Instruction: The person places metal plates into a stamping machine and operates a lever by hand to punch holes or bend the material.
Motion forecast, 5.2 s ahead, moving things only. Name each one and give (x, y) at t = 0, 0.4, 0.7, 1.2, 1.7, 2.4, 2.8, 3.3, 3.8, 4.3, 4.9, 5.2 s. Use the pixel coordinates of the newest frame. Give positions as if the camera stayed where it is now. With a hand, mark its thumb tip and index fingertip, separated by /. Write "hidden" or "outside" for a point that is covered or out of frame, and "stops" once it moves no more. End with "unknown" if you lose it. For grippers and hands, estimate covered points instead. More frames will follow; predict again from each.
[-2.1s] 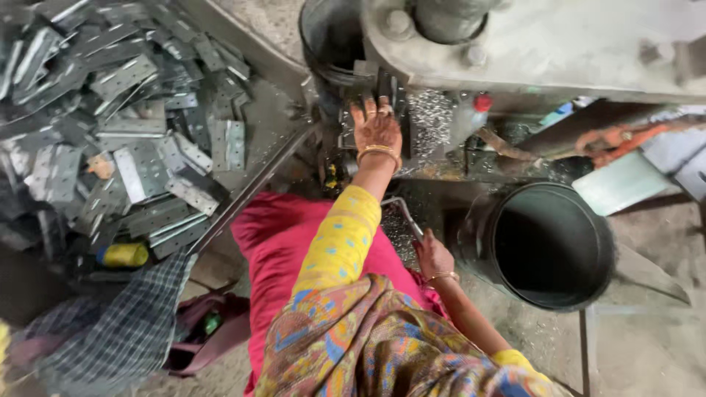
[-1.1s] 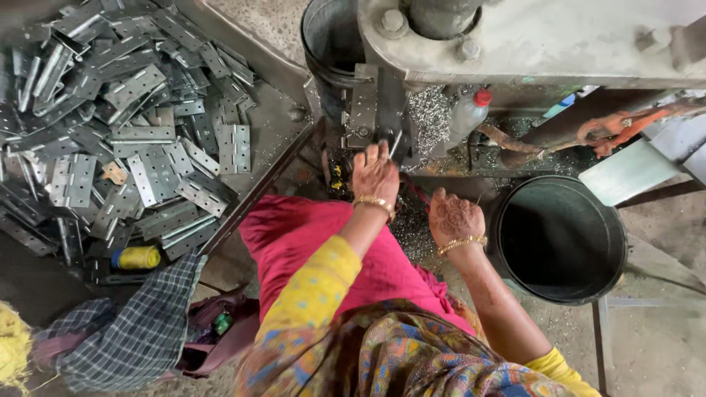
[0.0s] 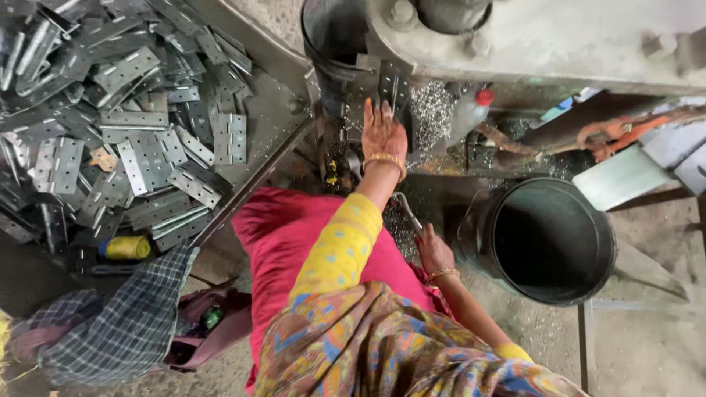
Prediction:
bent metal lever with red handle: (411, 216) (415, 210) (425, 205) (444, 197) (421, 171) (414, 200) (413, 207) (418, 196) (407, 218) (422, 176) (425, 176) (422, 184)
perforated steel hinge: (229, 139) (229, 139) (301, 110) (307, 142) (402, 133) (388, 114) (388, 111) (391, 92) (387, 94) (403, 140) (422, 145) (406, 121)
left hand: (393, 129)/(388, 118) (395, 126)/(390, 107) (314, 124)/(310, 114) (306, 160)/(301, 144) (387, 157)/(395, 140) (388, 135)/(384, 127) (386, 136)/(384, 125) (389, 126)/(386, 117) (390, 118)/(387, 109) (392, 159)/(395, 144) (404, 153)/(398, 142) (401, 144)/(385, 127)
right hand: (417, 231)/(428, 229) (422, 234)/(434, 231) (437, 233)/(444, 235) (378, 210)/(390, 180) (419, 173)/(437, 136) (419, 219)/(434, 216) (420, 230)/(434, 222) (424, 232)/(436, 224) (415, 236)/(430, 225) (435, 184)/(441, 178) (441, 180)/(446, 177) (435, 189)/(444, 182)

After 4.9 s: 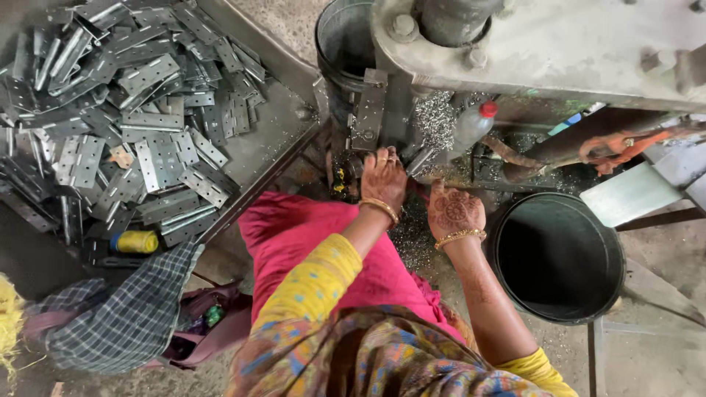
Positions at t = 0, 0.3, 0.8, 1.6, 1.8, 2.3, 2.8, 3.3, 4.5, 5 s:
bent metal lever with red handle: (420, 191) (417, 199) (418, 202) (412, 229) (413, 223) (409, 230) (417, 208) (430, 197) (415, 226) (415, 226)
perforated steel hinge: (413, 161) (396, 136) (383, 132) (381, 124) (375, 122) (366, 106) (377, 100) stops
perforated steel hinge: (234, 115) (234, 115) (234, 115) (234, 115) (234, 115) (234, 115) (227, 134) (264, 145) (376, 124) (381, 128)
left hand: (400, 169)/(395, 158) (397, 160)/(383, 144) (396, 155)/(384, 141) (387, 152)/(384, 139) (387, 148)/(383, 136) (382, 142)/(380, 129) (253, 135)/(242, 128) (271, 156)/(271, 144) (399, 155)/(393, 148) (394, 150)/(390, 138)
right hand: (436, 195)/(440, 192) (429, 203)/(439, 197) (430, 211)/(438, 196) (416, 252)/(430, 247) (421, 253)/(436, 250) (414, 248)/(427, 241) (428, 216)/(442, 208) (430, 213)/(448, 198) (422, 244)/(435, 238) (417, 249)/(432, 236)

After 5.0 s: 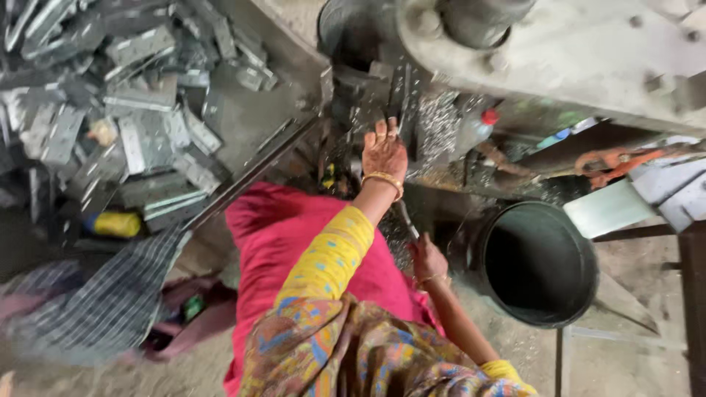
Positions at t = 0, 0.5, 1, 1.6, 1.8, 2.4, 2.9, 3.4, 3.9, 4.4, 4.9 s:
bent metal lever with red handle: (408, 223) (414, 217) (412, 207) (421, 206) (417, 196) (413, 225) (410, 213) (407, 213) (405, 227) (403, 219) (414, 213)
perforated steel hinge: (398, 119) (403, 103) (400, 100) (399, 128) (398, 135) (404, 133) (398, 120) (398, 117) (397, 107) (388, 92) (402, 84)
left hand: (397, 144)/(393, 132) (397, 135)/(395, 119) (399, 136)/(393, 115) (406, 155)/(401, 149) (395, 167)/(390, 156) (400, 153)/(397, 146) (398, 149)/(395, 142) (392, 142)/(389, 135) (391, 140)/(390, 123) (388, 134)/(389, 112) (284, 132)/(264, 100)
right hand: (409, 245)/(424, 234) (419, 239)/(432, 237) (424, 228)/(436, 223) (425, 210)/(437, 202) (425, 209)/(439, 202) (414, 247)/(428, 240) (418, 232)/(431, 232) (413, 240)/(427, 238) (407, 242)/(421, 238) (401, 241)/(414, 236) (417, 237)/(431, 232)

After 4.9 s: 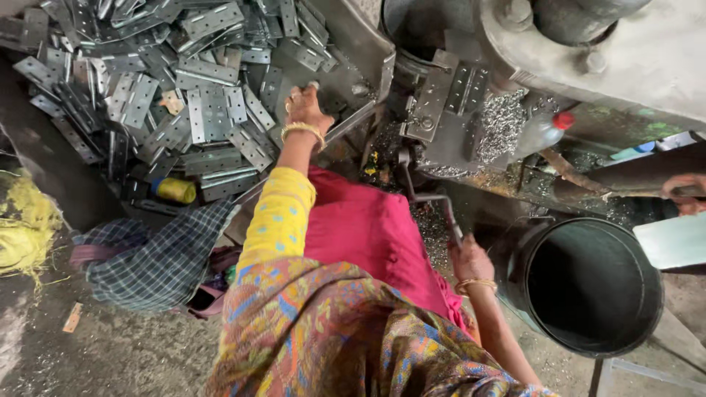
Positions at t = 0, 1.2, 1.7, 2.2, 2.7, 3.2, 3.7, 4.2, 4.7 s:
bent metal lever with red handle: (451, 218) (440, 222) (448, 225) (447, 219) (455, 217) (452, 221) (469, 197) (463, 197) (443, 224)
perforated steel hinge: (322, 114) (434, 128) (452, 124) (454, 114) (462, 108) (464, 104) (478, 125) (450, 124) (441, 120)
left hand: (330, 121)/(314, 87) (436, 146)/(436, 131) (444, 149)/(441, 135) (448, 143)/(446, 130) (448, 133)/(449, 116) (454, 135)/(448, 112) (482, 150)/(480, 145) (446, 148)/(439, 143) (442, 150)/(440, 134)
right hand: (452, 244)/(467, 240) (438, 247)/(450, 244) (450, 246)/(458, 245) (450, 248)/(461, 243) (459, 242)/(473, 246) (458, 242)/(472, 230) (478, 206)/(481, 204) (482, 209)/(487, 205) (450, 256)/(463, 253)

